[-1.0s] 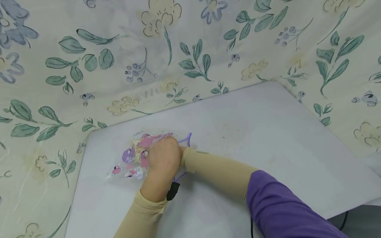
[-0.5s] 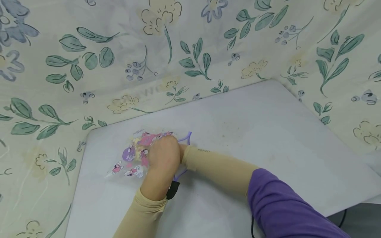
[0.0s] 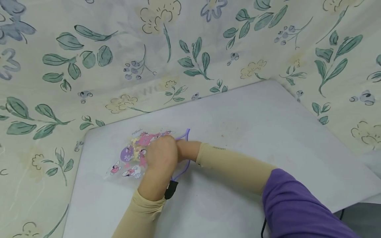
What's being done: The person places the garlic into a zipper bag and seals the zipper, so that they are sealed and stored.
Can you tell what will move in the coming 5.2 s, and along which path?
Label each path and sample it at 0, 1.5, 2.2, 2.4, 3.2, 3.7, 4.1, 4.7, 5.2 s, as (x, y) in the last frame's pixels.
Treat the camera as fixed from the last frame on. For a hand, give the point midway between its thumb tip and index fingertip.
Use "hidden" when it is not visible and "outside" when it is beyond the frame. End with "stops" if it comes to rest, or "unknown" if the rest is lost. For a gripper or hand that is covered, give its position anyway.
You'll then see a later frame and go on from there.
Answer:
clear printed zipper bag with purple seal: (147, 157) (150, 155) (160, 148) (166, 140) (165, 139) (173, 141) (174, 140) (178, 140) (179, 140)
garlic bulbs: (136, 150) (136, 150) (164, 148) (166, 138) (177, 146) (192, 159) stops
left hand: (159, 145) (163, 147) (151, 171) (140, 161) (101, 123) (111, 123) (114, 122) (117, 119) (121, 121)
right hand: (161, 154) (177, 133) (185, 123) (189, 121) (196, 104) (204, 106) (193, 91) (123, 123) (128, 124)

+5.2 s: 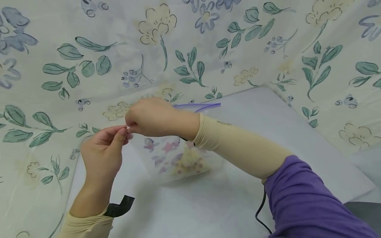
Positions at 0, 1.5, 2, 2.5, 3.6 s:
clear printed zipper bag with purple seal: (176, 145) (173, 149) (172, 149) (166, 148) hidden
garlic bulbs: (190, 161) (192, 166) (189, 166) (184, 166) hidden
left hand: (120, 127) (111, 133) (106, 133) (100, 133) unknown
right hand: (127, 130) (182, 113) (195, 108) (187, 108) unknown

